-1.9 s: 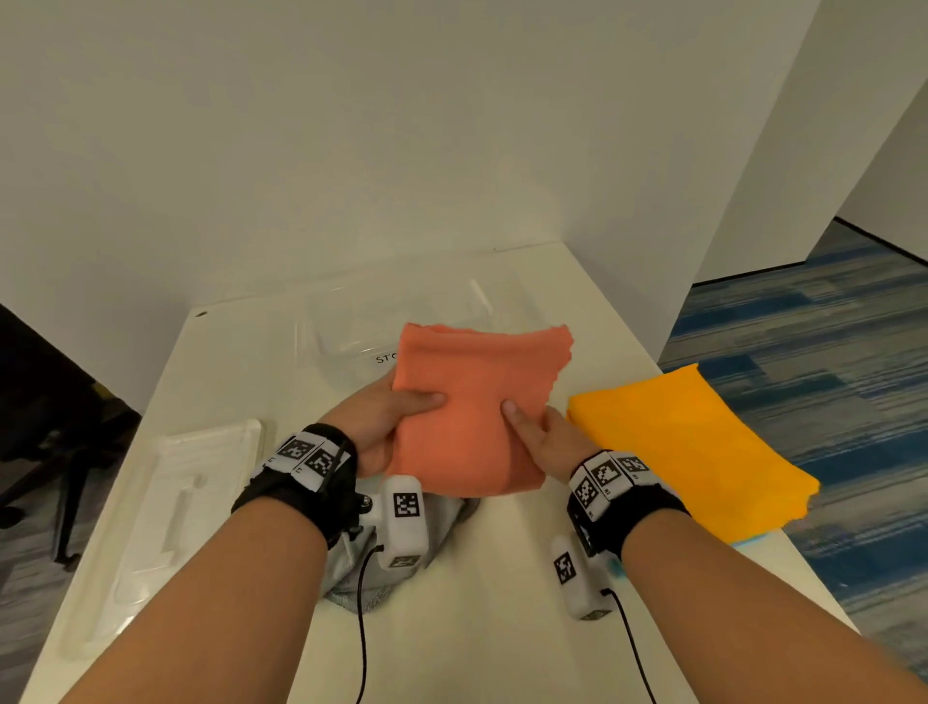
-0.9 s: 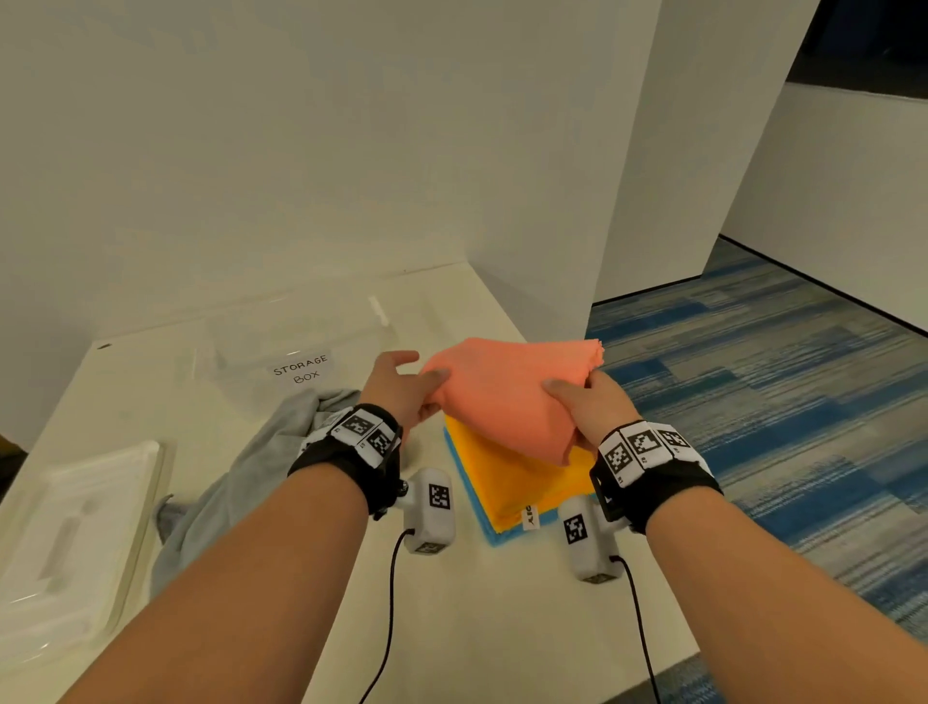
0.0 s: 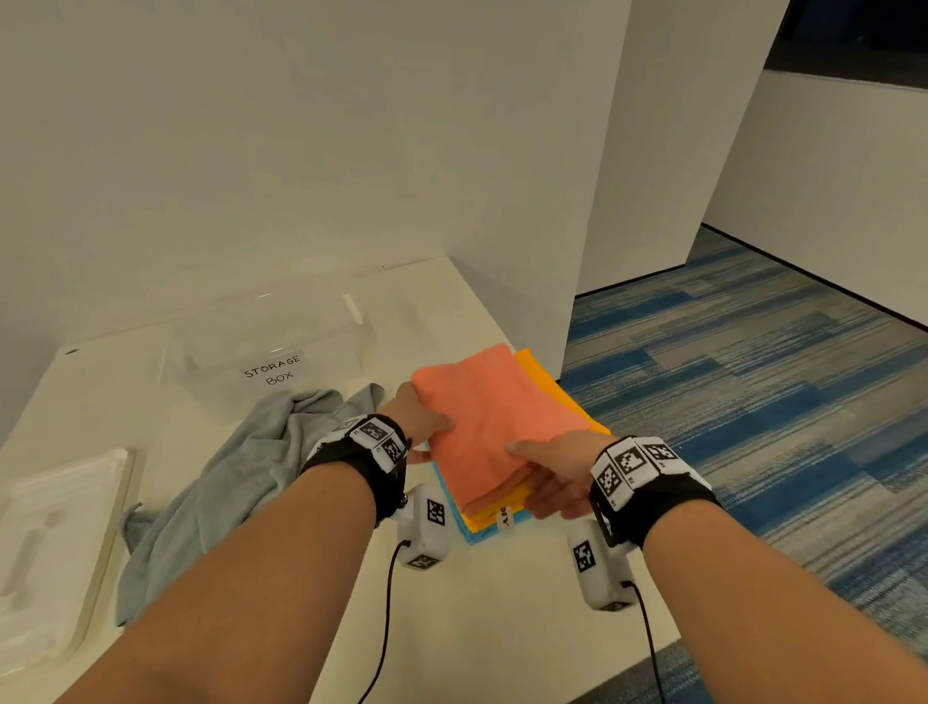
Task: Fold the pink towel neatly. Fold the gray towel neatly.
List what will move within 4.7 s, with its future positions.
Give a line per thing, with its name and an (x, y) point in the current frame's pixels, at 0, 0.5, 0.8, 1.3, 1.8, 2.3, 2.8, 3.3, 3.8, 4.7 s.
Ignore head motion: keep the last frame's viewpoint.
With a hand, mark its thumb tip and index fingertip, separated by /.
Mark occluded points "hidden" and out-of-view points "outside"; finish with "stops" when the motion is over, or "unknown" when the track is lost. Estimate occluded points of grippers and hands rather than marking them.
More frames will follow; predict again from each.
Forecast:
pink towel: (493, 421) (496, 421) (497, 401) (500, 416) (493, 414) (490, 426) stops
gray towel: (249, 467) (249, 467) (249, 467) (249, 467) (249, 467) (249, 467) (249, 467) (249, 467) (249, 467) (210, 488)
left hand: (456, 418)/(430, 390) (460, 416)/(458, 386) (456, 406)/(470, 366) (459, 418)/(448, 416) (451, 406)/(416, 383) (479, 461)/(446, 395) (486, 498)/(447, 400) (444, 451)/(405, 392) (312, 486)/(284, 447) (202, 556)/(189, 537)
right hand: (505, 446)/(524, 488) (531, 379)/(557, 383) (523, 361)/(549, 373) (530, 389)/(560, 385) (540, 373)/(548, 357) (512, 411)/(527, 380) (510, 417)/(521, 382) (522, 387)/(534, 358) (387, 410)/(398, 373) (264, 583)/(266, 567)

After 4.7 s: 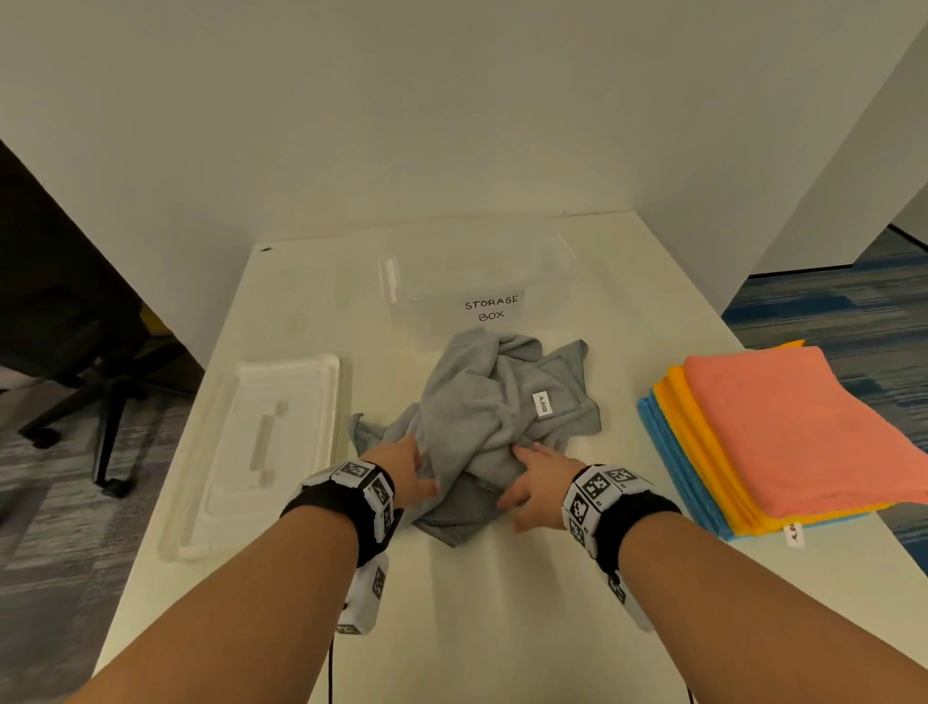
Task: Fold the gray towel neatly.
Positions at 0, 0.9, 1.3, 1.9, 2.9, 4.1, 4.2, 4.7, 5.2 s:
gray towel: (481, 421) (556, 446) (634, 405) (642, 365) (644, 444) (658, 419) (647, 401) (623, 361) (577, 330)
left hand: (439, 482)/(416, 459) (500, 359)/(485, 340) (543, 317)/(540, 344) (436, 288)/(436, 324) (578, 281)/(559, 265) (600, 262)/(596, 269) (589, 240)/(590, 247) (575, 151)/(588, 152) (439, 77)/(444, 83)
right hand: (506, 525)/(494, 507) (576, 300)/(555, 296) (683, 198)/(650, 198) (872, 156)/(826, 178) (604, 297)/(604, 318) (622, 277)/(635, 266) (616, 289)/(626, 278) (564, 371)/(581, 373) (598, 403)/(647, 412)

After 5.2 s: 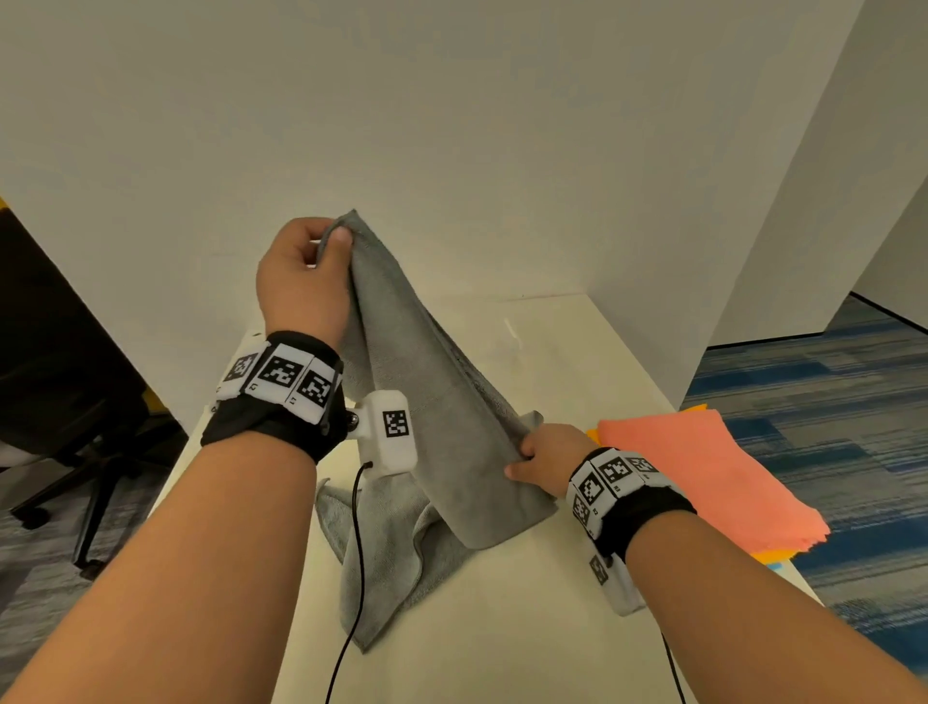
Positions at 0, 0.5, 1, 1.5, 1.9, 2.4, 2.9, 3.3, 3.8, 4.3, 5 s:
gray towel: (435, 399) (422, 414) (431, 404) (434, 408) (433, 424) (450, 443) (478, 443) (495, 436) (493, 440) stops
left hand: (338, 227)/(343, 229) (256, 309)/(258, 314) (258, 359)/(280, 370) (262, 375)/(274, 385) (257, 397)/(271, 402) (311, 375)/(316, 382) (459, 365)/(445, 367) (484, 365)/(486, 371) (480, 374)/(477, 378) (482, 379)/(477, 383) (457, 358)/(460, 376)
right hand: (506, 463)/(540, 470) (567, 413)/(574, 426) (579, 356)/(595, 366) (578, 349)/(591, 360) (592, 349)/(593, 357) (586, 344)/(584, 358) (492, 362)/(500, 367) (491, 359)/(494, 367) (479, 359)/(479, 373) (489, 360)/(485, 371) (481, 376)/(464, 369)

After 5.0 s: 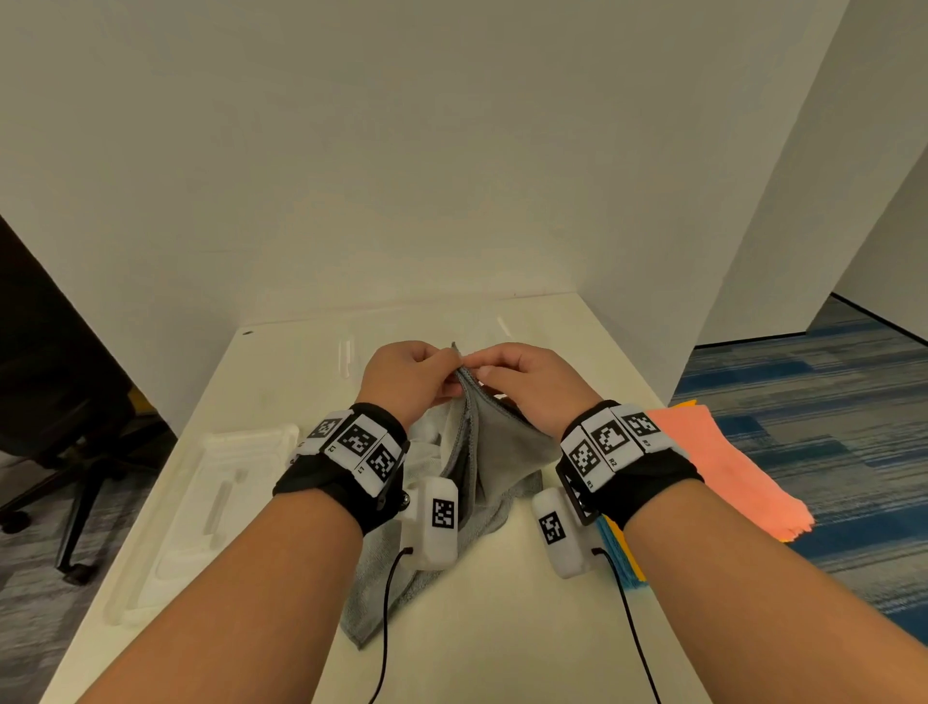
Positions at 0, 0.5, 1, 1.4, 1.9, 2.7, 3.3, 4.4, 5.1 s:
gray towel: (486, 435) (448, 413) (458, 410) (468, 402) (488, 432) (444, 409) (431, 418) (449, 414) (466, 452)
left hand: (454, 354)/(456, 371) (420, 334)/(407, 314) (424, 331)/(428, 327) (394, 363)/(394, 358) (474, 415)/(478, 357) (405, 355)/(414, 357) (401, 346)/(411, 350) (387, 375)/(377, 370) (459, 388)/(448, 402)
right hand: (478, 371)/(460, 364) (461, 391)/(479, 381) (502, 391)/(499, 377) (516, 348)/(524, 352) (471, 368)/(479, 381) (503, 383)/(513, 375) (494, 410)/(541, 425) (515, 357)/(515, 349) (471, 369)/(464, 356)

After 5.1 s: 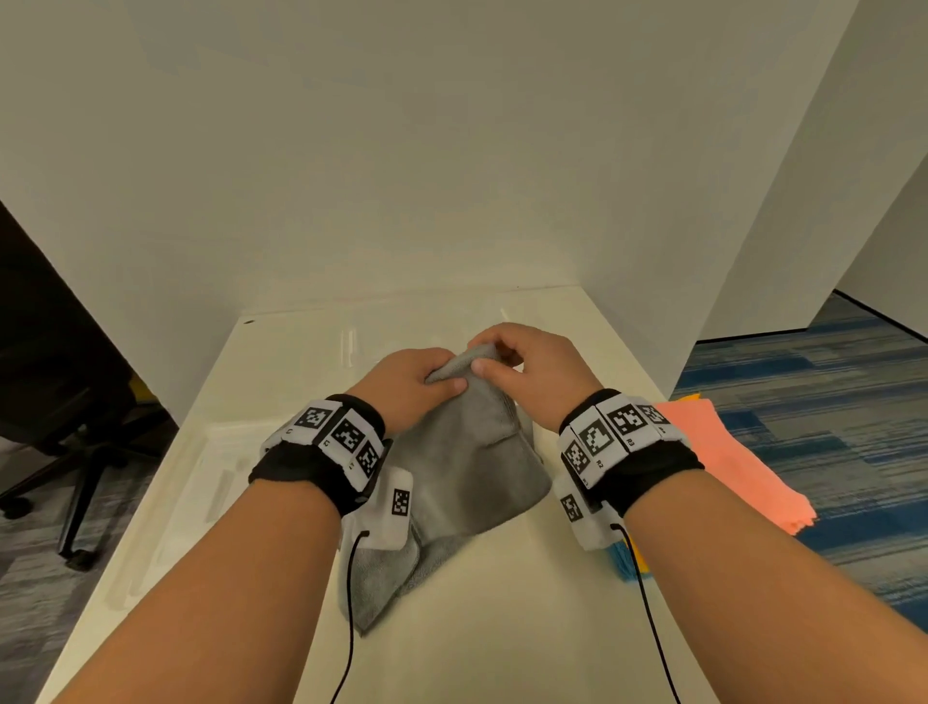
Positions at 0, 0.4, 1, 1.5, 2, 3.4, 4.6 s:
gray towel: (471, 443) (446, 395) (442, 398) (436, 399) (440, 414) (629, 398) (687, 445)
left hand: (464, 378)/(453, 393) (425, 338)/(424, 355) (418, 336)/(427, 342) (407, 334)/(415, 343) (439, 348)/(442, 358) (577, 327)/(575, 341) (641, 444)/(618, 460)
right hand: (477, 359)/(470, 346) (521, 356)/(535, 407) (515, 386)/(517, 408) (530, 353)/(533, 363) (472, 430)/(475, 406) (659, 412)/(667, 377) (726, 422)/(751, 428)

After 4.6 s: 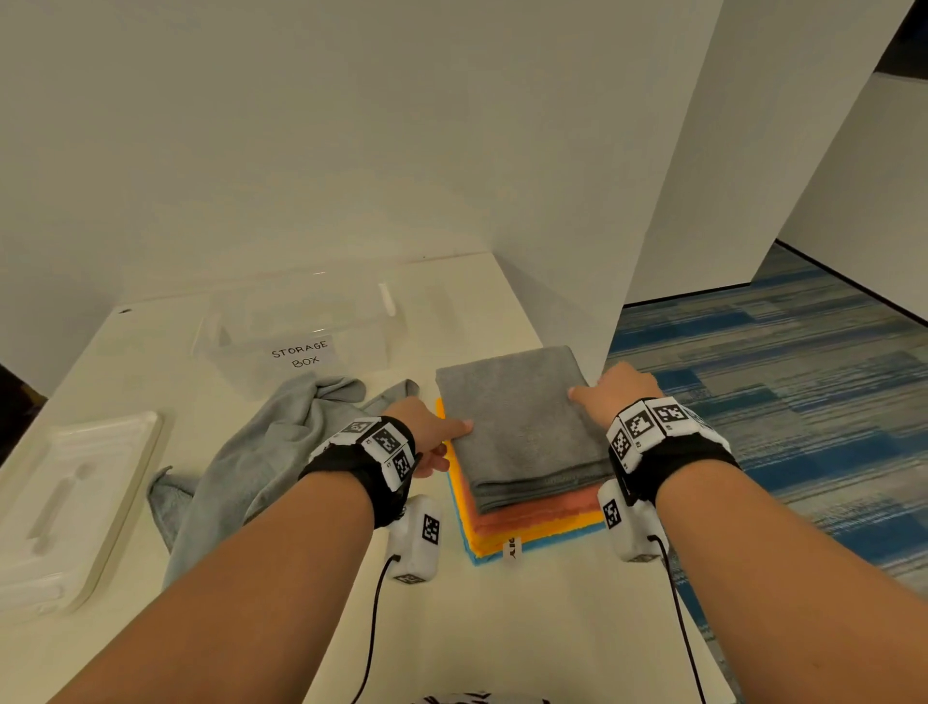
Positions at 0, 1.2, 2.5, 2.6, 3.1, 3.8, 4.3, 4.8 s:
gray towel: (276, 453) (276, 453) (276, 453) (276, 453) (239, 485) (222, 476) (269, 434) (288, 434)
left hand: (474, 425)/(452, 443) (477, 488)/(446, 392) (229, 505)/(214, 508) (214, 511)/(177, 539) (180, 503)/(185, 499) (217, 444)/(219, 422) (233, 375)/(248, 382) (248, 368)/(250, 386)
right hand: (571, 394)/(599, 399) (524, 452)/(548, 389) (303, 479)/(316, 462) (283, 501)/(290, 486) (234, 495)/(237, 478) (191, 374)/(198, 379) (242, 341)/(229, 339) (276, 340)/(255, 335)

